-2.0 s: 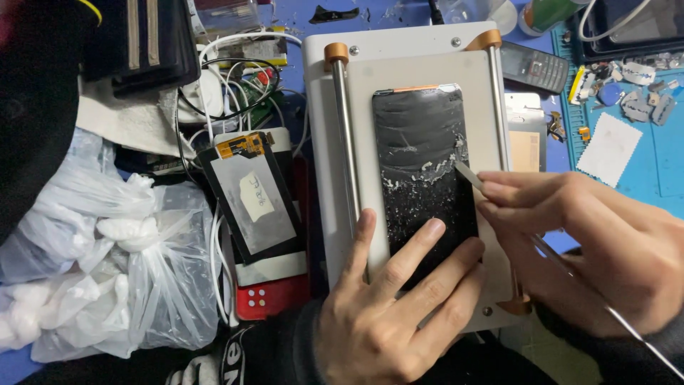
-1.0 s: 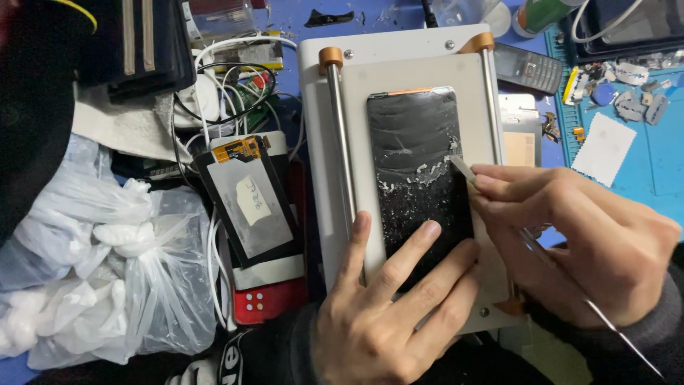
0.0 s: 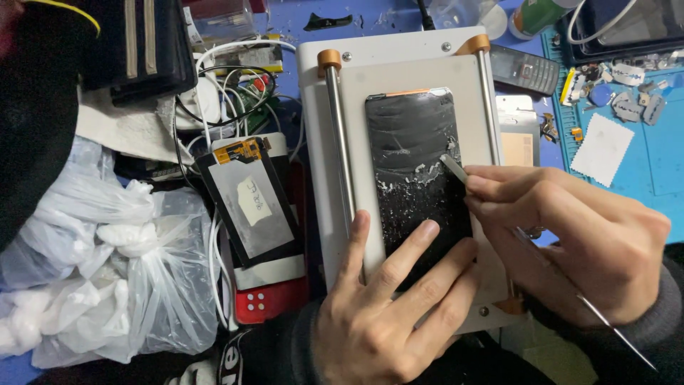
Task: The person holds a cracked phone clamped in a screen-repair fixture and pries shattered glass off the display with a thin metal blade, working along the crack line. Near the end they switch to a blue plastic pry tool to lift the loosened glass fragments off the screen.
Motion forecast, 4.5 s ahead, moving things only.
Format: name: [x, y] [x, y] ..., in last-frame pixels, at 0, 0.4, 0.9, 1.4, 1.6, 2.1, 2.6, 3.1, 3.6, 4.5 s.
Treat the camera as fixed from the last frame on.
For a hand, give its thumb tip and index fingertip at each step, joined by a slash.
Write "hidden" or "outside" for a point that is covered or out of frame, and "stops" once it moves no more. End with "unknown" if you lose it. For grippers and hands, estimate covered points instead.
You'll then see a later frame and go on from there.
thin metal blade tool: [545, 258] [550, 259] [553, 264] [551, 258] [562, 265] [552, 265] [556, 263] [559, 258] [546, 266] [551, 272]
left hand: [460, 305]/[471, 270] [459, 303]/[470, 270] [459, 307]/[469, 270] [458, 303]/[468, 271] [456, 305]/[466, 274] [460, 306]/[471, 272] [459, 304]/[467, 272] [460, 304]/[470, 272] [460, 305]/[470, 273] [475, 328]/[470, 272]
right hand: [501, 222]/[502, 215] [495, 215]/[503, 210] [494, 221]/[500, 211] [496, 217]/[504, 208] [500, 226]/[506, 211] [486, 205]/[495, 203] [503, 229]/[504, 215] [500, 225]/[508, 209] [492, 216]/[501, 211] [503, 224]/[505, 208]

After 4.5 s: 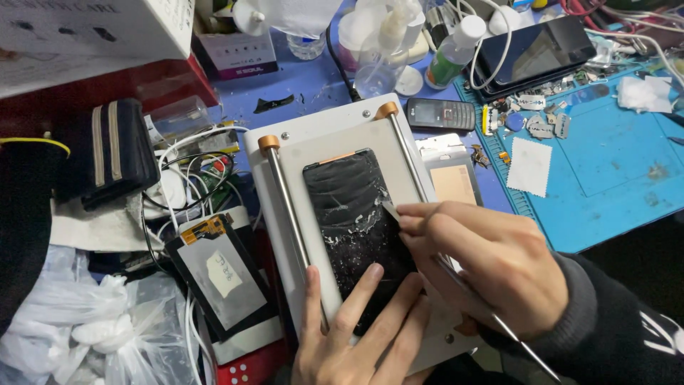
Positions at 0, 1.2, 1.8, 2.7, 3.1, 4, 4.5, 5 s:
thin metal blade tool: [468, 290] [459, 290] [456, 298] [458, 267] [472, 276] [468, 269] stops
left hand: [434, 354]/[419, 301] [407, 338]/[412, 305] [405, 336]/[412, 304] [414, 333]/[412, 302] stops
right hand: [426, 255]/[421, 242] [415, 252]/[415, 244] [403, 247]/[413, 243] [415, 240]/[430, 237] [429, 249]/[431, 234] [431, 243]/[441, 240] [439, 251]/[452, 244] [437, 255]/[446, 242]

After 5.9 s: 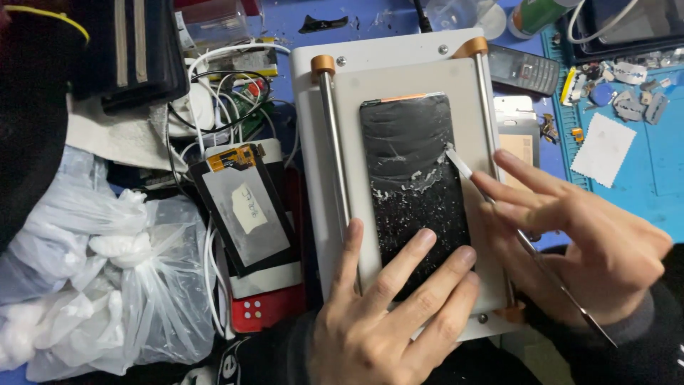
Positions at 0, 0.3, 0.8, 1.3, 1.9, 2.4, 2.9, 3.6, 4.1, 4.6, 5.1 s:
thin metal blade tool: [529, 247] [573, 285] [550, 282] [543, 285] [535, 263] [535, 257] [623, 226] [561, 261] [566, 231] stops
left hand: [458, 313]/[467, 282] [456, 312]/[465, 282] [455, 315]/[464, 285] [457, 320]/[466, 287] [453, 316]/[463, 285] [459, 318]/[466, 286] [457, 311]/[463, 280] [456, 313]/[460, 282] [452, 307]/[456, 286] [464, 302]/[468, 279] [477, 323]/[480, 288]
right hand: [500, 211]/[509, 211] [519, 259]/[517, 232] [501, 235]/[519, 225] [493, 243]/[510, 228] [490, 227]/[507, 220] [497, 226]/[512, 211] [552, 191]/[554, 188] [502, 230]/[523, 226] [503, 210]/[526, 206] [507, 220]/[501, 218] [507, 229]/[487, 217]

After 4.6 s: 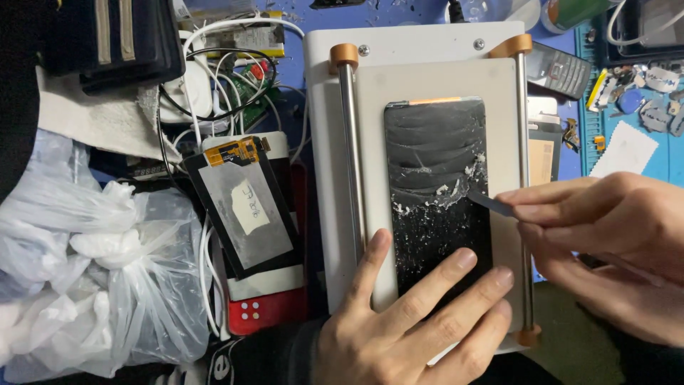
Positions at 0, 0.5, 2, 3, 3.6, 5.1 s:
thin metal blade tool: [601, 256] [597, 253] [596, 276] [600, 274] [596, 273] [613, 296]
left hand: [489, 332]/[495, 308] [500, 353]/[506, 317] [483, 346]/[495, 324] [490, 349]/[496, 325] stops
right hand: [536, 241]/[530, 238] [530, 246]/[510, 232] [525, 246]/[531, 237] [522, 238]/[544, 232] [522, 238]/[539, 228] [523, 249]/[543, 237]

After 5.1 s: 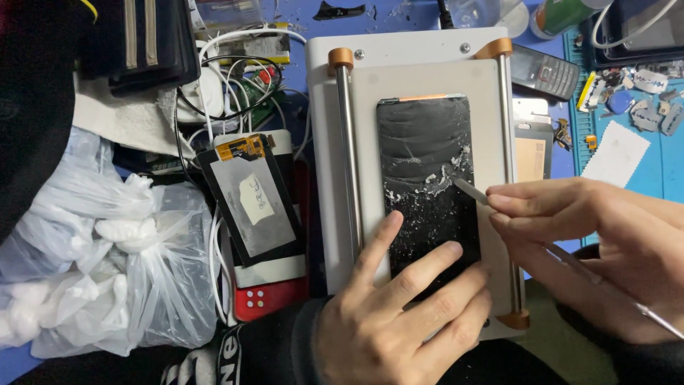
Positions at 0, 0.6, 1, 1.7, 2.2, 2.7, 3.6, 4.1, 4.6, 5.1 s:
thin metal blade tool: [577, 266] [568, 256] [575, 261] [567, 256] [566, 256] [567, 254] [566, 265] [566, 260] [561, 259] [564, 264]

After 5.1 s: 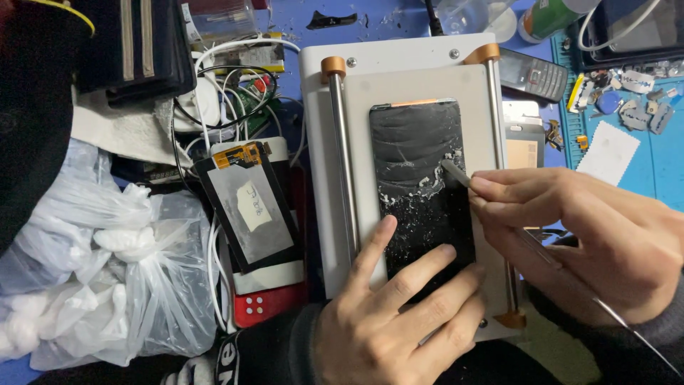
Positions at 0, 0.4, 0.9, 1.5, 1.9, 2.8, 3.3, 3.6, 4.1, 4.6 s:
thin metal blade tool: [553, 262] [569, 279] [571, 273] [557, 270] [557, 257] [559, 262] [575, 275] [562, 267] [569, 274] [588, 282]
left hand: [466, 326]/[472, 303] [468, 325]/[473, 301] [468, 328]/[474, 303] [467, 324]/[473, 301] [466, 323]/[471, 300] [471, 326]/[475, 301] [472, 328]/[476, 302] [472, 329]/[477, 301] [477, 338]/[476, 290] [474, 338]/[480, 296]
right hand: [493, 219]/[503, 206] [494, 230]/[508, 216] [498, 226]/[511, 212] [491, 214]/[506, 203] [495, 217]/[507, 202] [494, 211]/[505, 200] [503, 225]/[514, 210] [500, 217]/[513, 206] [507, 225]/[525, 217] [516, 234]/[535, 222]

